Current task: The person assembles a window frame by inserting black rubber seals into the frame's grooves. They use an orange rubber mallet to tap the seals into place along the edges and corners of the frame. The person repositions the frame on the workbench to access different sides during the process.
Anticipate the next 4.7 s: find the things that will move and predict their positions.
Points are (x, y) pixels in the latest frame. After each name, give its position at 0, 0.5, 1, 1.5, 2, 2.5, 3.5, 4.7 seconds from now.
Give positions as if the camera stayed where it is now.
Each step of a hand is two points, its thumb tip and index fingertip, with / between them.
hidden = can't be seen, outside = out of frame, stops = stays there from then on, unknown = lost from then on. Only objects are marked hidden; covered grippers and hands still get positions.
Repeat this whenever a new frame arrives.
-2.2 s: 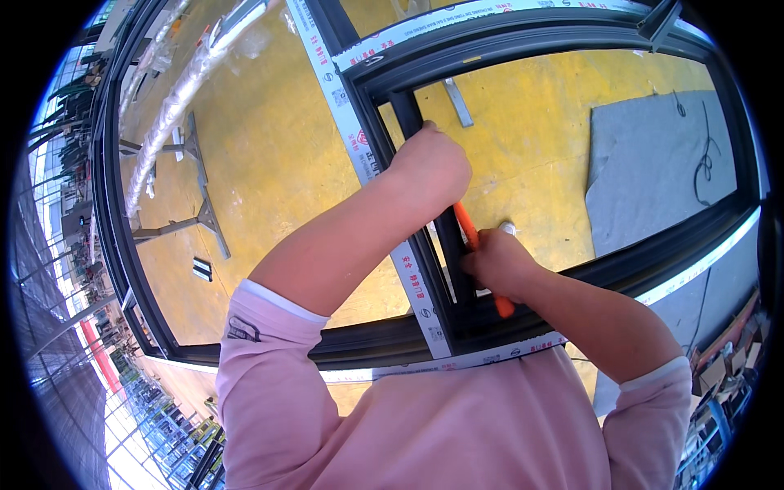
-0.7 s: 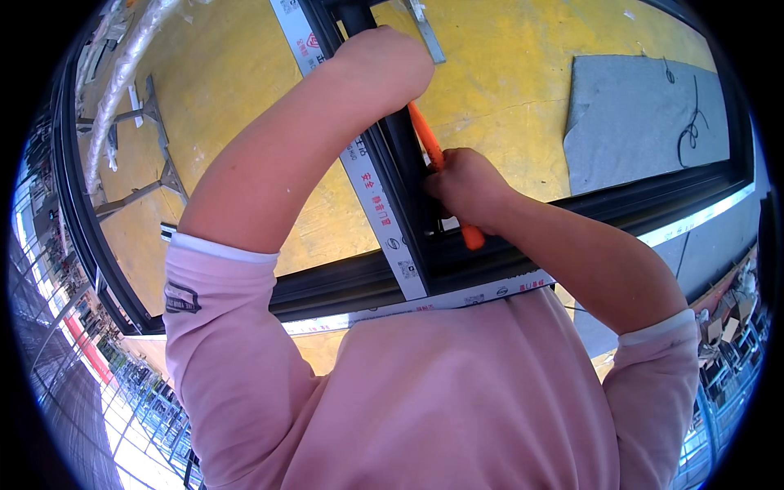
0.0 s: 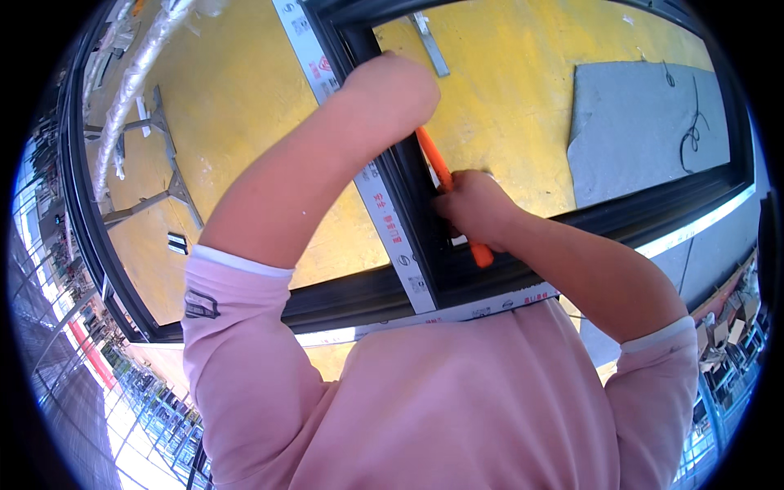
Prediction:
orange rubber mallet: (441, 169) (444, 168) (446, 173) (488, 94) (487, 86) (458, 103) (479, 89) (430, 88)
black seal strip: (408, 149) (416, 151) (417, 159) (414, 141) (411, 138) (405, 138) (400, 140) (365, 163)
left hand: (401, 104)/(400, 103) (410, 108)/(406, 111) (411, 122)/(407, 124) (416, 164)/(412, 168) (406, 165)/(409, 167) (408, 166)/(410, 166) (410, 168)/(410, 168) (375, 134)/(343, 92)
right hand: (439, 203)/(448, 207) (445, 207)/(450, 211) (438, 207)/(445, 208) (494, 111)/(479, 105) (487, 121)/(472, 92) (484, 133)/(468, 98) (484, 130)/(468, 88) (433, 87)/(431, 102)

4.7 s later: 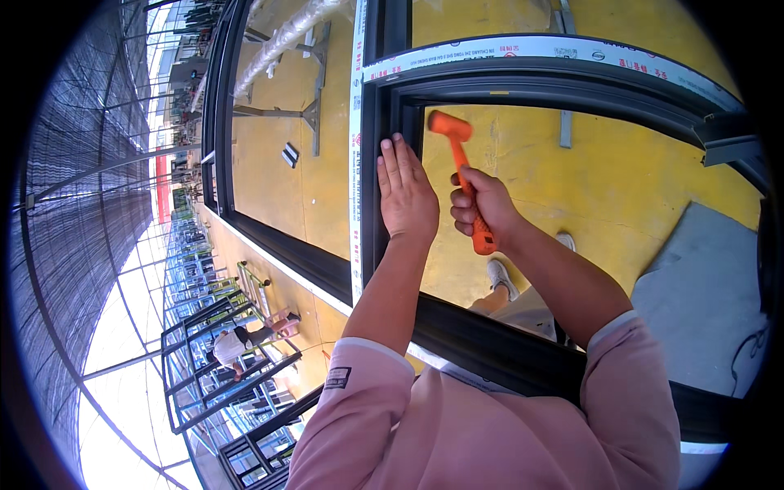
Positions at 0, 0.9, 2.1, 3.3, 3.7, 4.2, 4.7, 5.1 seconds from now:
orange rubber mallet: (463, 168) (480, 179) (486, 177) (499, 173) (465, 195) (425, 115) (446, 163) (444, 124)
black seal strip: (408, 196) (401, 200) (406, 194) (344, 240) (463, 175) (456, 186) (452, 191) (460, 187)
left hand: (417, 182)/(403, 143) (413, 181)/(399, 145) (417, 187)/(406, 153) (354, 363)/(372, 348) (424, 254)/(441, 241) (402, 245)/(415, 235) (402, 252)/(413, 247) (407, 249)/(418, 241)
right hand: (464, 169)/(459, 180) (466, 190)/(464, 202) (475, 190)/(481, 212) (579, 165)/(510, 170) (483, 170)/(469, 186) (436, 102)/(437, 116) (468, 155)/(455, 167) (457, 102)/(451, 122)

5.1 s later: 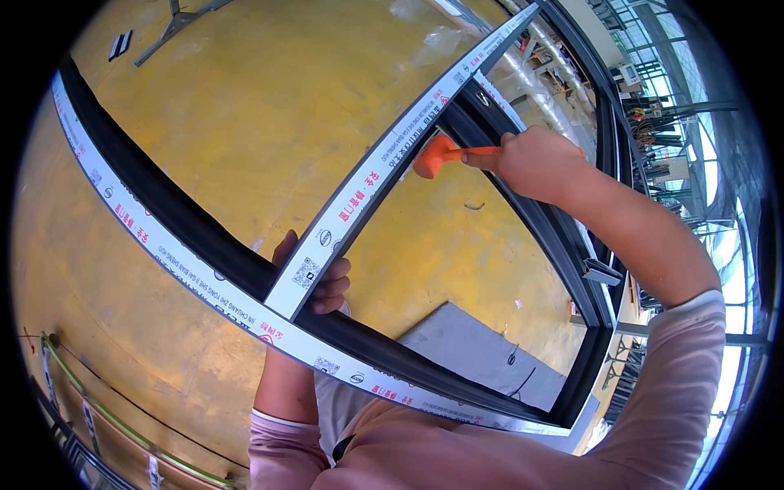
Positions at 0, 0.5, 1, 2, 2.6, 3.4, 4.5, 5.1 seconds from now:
orange rubber mallet: (466, 154) (436, 235) (389, 202) (388, 220) (405, 176) (447, 161) (404, 245) (363, 235)
black seal strip: (380, 202) (343, 195) (323, 154) (306, 196) (292, 267) (311, 282) (348, 203) (325, 204)
left hand: (288, 236)/(336, 234) (236, 271)/(255, 260) (359, 196)/(382, 143) (356, 185)/(358, 169) (349, 237)/(350, 220) (368, 268)/(364, 252) (390, 180)/(386, 163) (371, 166)/(371, 151)
right hand: (515, 162)/(468, 158) (455, 263)/(448, 241) (392, 202)/(381, 212) (380, 222)/(371, 228) (408, 161)/(398, 178) (441, 192)/(439, 199) (378, 270)/(365, 246) (327, 248)/(333, 252)

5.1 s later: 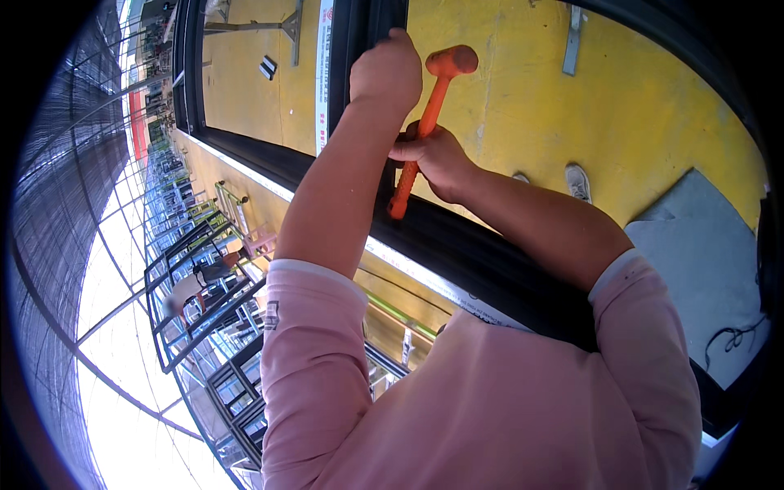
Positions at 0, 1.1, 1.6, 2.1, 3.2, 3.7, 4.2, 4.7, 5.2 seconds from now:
orange rubber mallet: (428, 120) (429, 121) (436, 120) (426, 121) (543, 130) (510, 102) (479, 31) (470, 20) (496, 3)
black seal strip: (392, 110) (396, 110) (409, 83) (401, 84) (400, 92) (400, 92) (408, 72) (415, 75) (417, 80)
left hand: (399, 64)/(391, 55) (406, 71)/(400, 58) (427, 82)/(417, 65) (409, 73)/(401, 64) (239, 200)/(242, 186) (339, 43)/(392, 62) (393, 45)/(433, 64) (403, 62)/(424, 94) (405, 81)/(428, 104)
right hand: (386, 148)/(401, 146) (386, 149)/(395, 149) (389, 147)/(394, 147) (384, 152)/(397, 150) (594, 137)/(562, 112) (555, 120)/(532, 91) (519, 54)/(495, 30) (483, 34)/(497, 28) (530, 18)/(512, 9)

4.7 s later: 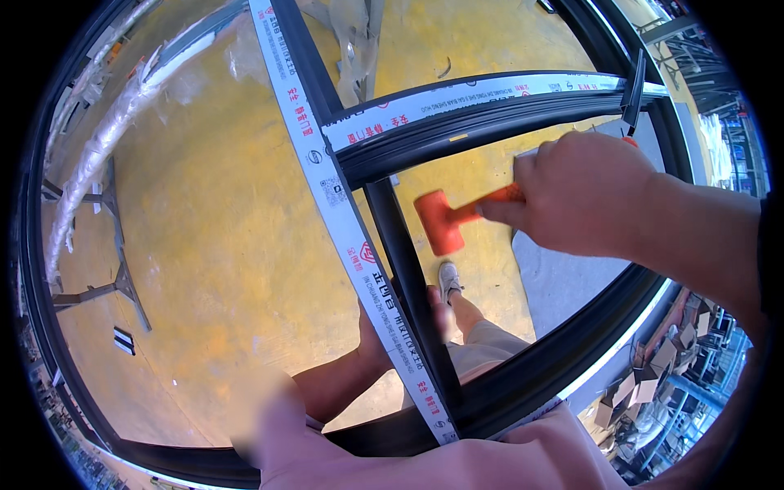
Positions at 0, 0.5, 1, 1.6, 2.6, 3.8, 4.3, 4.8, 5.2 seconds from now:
orange rubber mallet: (488, 205) (480, 173) (473, 169) (492, 240) (484, 237) (482, 210) (438, 254) (416, 276) (436, 250)
black seal strip: (410, 288) (400, 291) (395, 293) (395, 290) (404, 296) (393, 293) (388, 297) (379, 296) (376, 295)
left hand: (369, 282)/(434, 299) (381, 300)/(428, 305) (388, 297)/(431, 295) (377, 299)/(409, 275) (388, 306)/(432, 312) (383, 318)/(426, 315) (384, 315)/(420, 301) (379, 318)/(414, 309) (380, 318)/(419, 308)
right hand: (530, 216)/(515, 201) (530, 178)/(493, 173) (524, 163)/(487, 156) (527, 224)/(496, 208) (511, 219)/(555, 202) (519, 222)/(505, 196) (446, 260)/(438, 283) (416, 269)/(427, 298) (444, 253)/(443, 281)

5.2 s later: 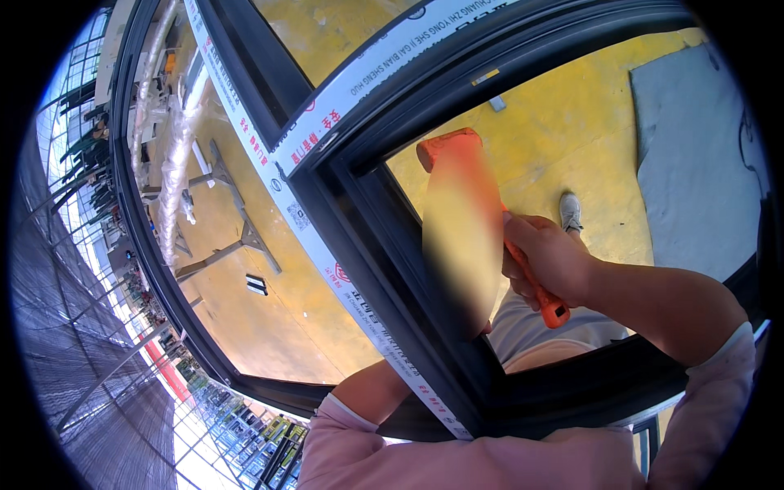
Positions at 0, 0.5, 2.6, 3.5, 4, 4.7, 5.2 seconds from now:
orange rubber mallet: (496, 218) (469, 273) (488, 210) (471, 211) (455, 201) (444, 193) (449, 197)
black seal strip: (423, 272) (437, 270) (459, 268) stops
left hand: (428, 295)/(472, 286) (455, 312)/(491, 320) (369, 172)/(395, 163) (368, 175)/(395, 162) (366, 176)/(391, 168) (364, 171)/(390, 158) (356, 173)/(384, 159)
right hand: (504, 223)/(505, 256) (469, 308)/(472, 318) (534, 265)/(505, 203) (516, 267)/(476, 223) (513, 267)/(460, 210) (513, 263)/(454, 197) (518, 265)/(461, 200)

